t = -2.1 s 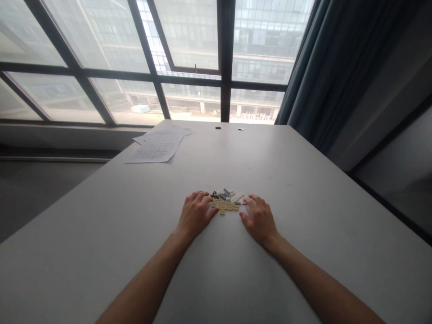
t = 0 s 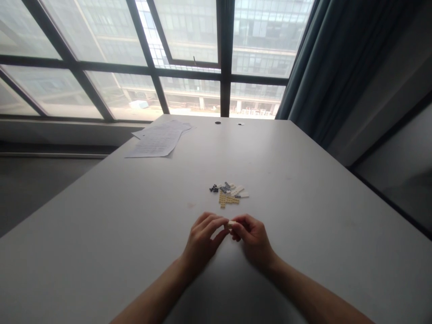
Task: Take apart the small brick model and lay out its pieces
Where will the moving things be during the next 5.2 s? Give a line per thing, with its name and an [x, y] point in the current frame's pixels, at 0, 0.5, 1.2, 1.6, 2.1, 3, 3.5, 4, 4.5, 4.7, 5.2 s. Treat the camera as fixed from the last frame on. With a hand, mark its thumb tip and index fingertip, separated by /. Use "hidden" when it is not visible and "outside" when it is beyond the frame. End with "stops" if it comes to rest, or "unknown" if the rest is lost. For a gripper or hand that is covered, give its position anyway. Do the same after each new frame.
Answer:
wide long tan plate: [223, 201] [223, 201] [223, 201] [223, 201] [223, 201] [222, 201] [233, 230] [233, 223] stops
left hand: [228, 230]/[229, 225] [224, 228]/[226, 226] [230, 231]/[230, 220] [228, 229]/[229, 213] [229, 227]/[228, 217] [225, 206]/[224, 196] [240, 246]/[231, 221] [232, 233]/[232, 219] [232, 232]/[228, 215] [231, 231]/[228, 222] [234, 236]/[229, 237]
right hand: [233, 224]/[232, 225] [235, 224]/[233, 224] [232, 231]/[225, 230] [235, 230]/[230, 217] [235, 231]/[226, 220] [235, 230]/[231, 218] [239, 223]/[223, 235] [232, 227]/[229, 231] [236, 224]/[231, 221] [233, 226]/[233, 221] [237, 223]/[237, 218]

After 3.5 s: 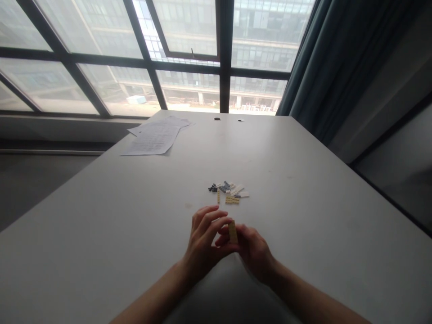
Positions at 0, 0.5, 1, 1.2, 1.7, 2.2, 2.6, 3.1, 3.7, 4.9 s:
wide long tan plate: [233, 233] [233, 225] [231, 227] [230, 228] [233, 226] [226, 223] [229, 224] [229, 229] [208, 225] [209, 228]
left hand: [240, 249]/[231, 223] [232, 235]/[232, 221] [232, 234]/[227, 216] [231, 232]/[228, 224] [234, 238]/[229, 239] [232, 235]/[228, 238] [230, 234]/[229, 227] [231, 235]/[231, 221] [206, 233]/[209, 215] [220, 203]/[221, 190]
right hand: [239, 225]/[223, 237] [232, 229]/[229, 233] [236, 225]/[231, 222] [233, 228]/[233, 222] [237, 224]/[237, 219] [231, 234]/[233, 229] [232, 235]/[233, 230] [232, 231]/[232, 227] [232, 231]/[231, 213] [233, 228]/[231, 214]

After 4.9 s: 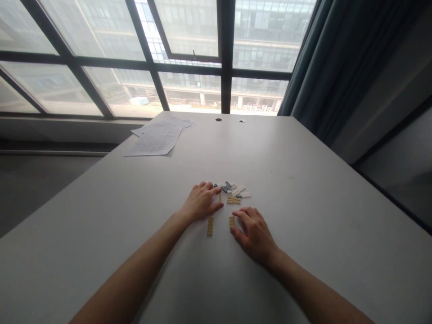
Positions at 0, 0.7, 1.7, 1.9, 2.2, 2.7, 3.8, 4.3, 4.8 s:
narrow long tan plate: [220, 196] [231, 221] [234, 225] [233, 223] [233, 221] [234, 225] [214, 228] stops
left hand: [222, 204]/[222, 191] [234, 230]/[232, 212] [227, 224]/[225, 224] [226, 222]/[225, 224] [226, 222]/[225, 223] [231, 231]/[230, 231] [211, 236]/[213, 218] stops
right hand: [233, 228]/[232, 214] [234, 226]/[233, 219] [242, 216]/[236, 216] [241, 219]/[239, 214] [242, 219]/[240, 215] [240, 221]/[241, 216] [219, 222]/[214, 217] [217, 236]/[213, 219] [218, 236]/[213, 218]

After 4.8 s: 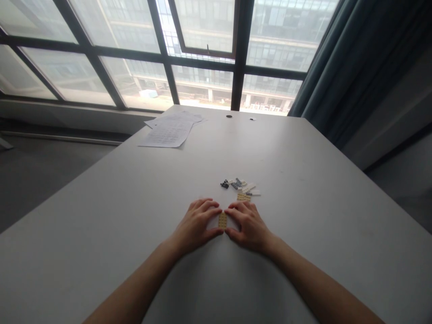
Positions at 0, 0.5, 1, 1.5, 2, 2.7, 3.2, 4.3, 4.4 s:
left hand: [222, 231]/[222, 212] [222, 230]/[222, 211] [224, 233]/[224, 209] [223, 230]/[226, 210] [222, 229]/[225, 212] [224, 229]/[226, 207] [223, 229]/[226, 209] [226, 236]/[236, 234] [225, 236]/[235, 233]
right hand: [228, 230]/[224, 212] [227, 229]/[224, 210] [243, 222]/[240, 207] [242, 226]/[239, 211] [243, 221]/[242, 206] [250, 201]/[246, 196] [252, 200]/[250, 198] [239, 228]/[236, 233] [239, 229]/[236, 234]

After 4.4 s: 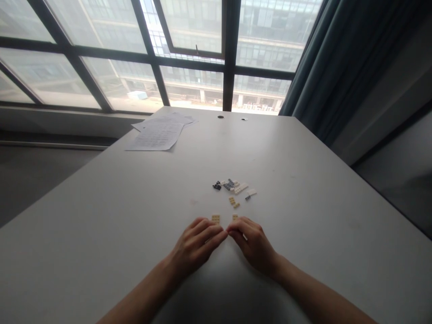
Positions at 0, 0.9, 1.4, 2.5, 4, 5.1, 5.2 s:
narrow long tan plate: hidden [227, 233] [227, 229] [225, 227] stops
left hand: [218, 239]/[228, 235] [221, 237]/[221, 235] [220, 232]/[221, 229] [217, 229]/[219, 213] [217, 231]/[222, 217] [220, 234]/[223, 216] [220, 233]/[223, 217]
right hand: [232, 231]/[229, 236] [233, 233]/[230, 234] [233, 232]/[233, 233] [229, 235]/[235, 241] [228, 239]/[224, 238] [240, 222]/[237, 209] [240, 222]/[236, 210]

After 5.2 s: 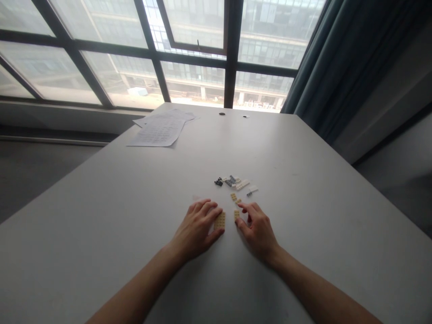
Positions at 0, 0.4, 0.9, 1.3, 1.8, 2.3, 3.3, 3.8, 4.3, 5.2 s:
short tan plate: [234, 197] [234, 197] [230, 198] [227, 196] [229, 224] [231, 231] [230, 231] [230, 228] [228, 235] [224, 247]
left hand: [221, 228]/[224, 212] [222, 229]/[223, 207] [221, 225]/[219, 212] [217, 225]/[218, 225] [221, 230]/[226, 228] [224, 241]/[232, 233] [225, 236]/[230, 229] [225, 234]/[227, 229] [238, 251]/[245, 244] [219, 254]/[215, 245]
right hand: [241, 218]/[238, 206] [240, 214]/[239, 202] [234, 197]/[233, 198] [229, 200]/[230, 200] [230, 229]/[231, 225] [233, 231]/[230, 237] [234, 229]/[231, 240] [231, 234]/[231, 228] [231, 250]/[229, 235] [241, 264]/[230, 257]

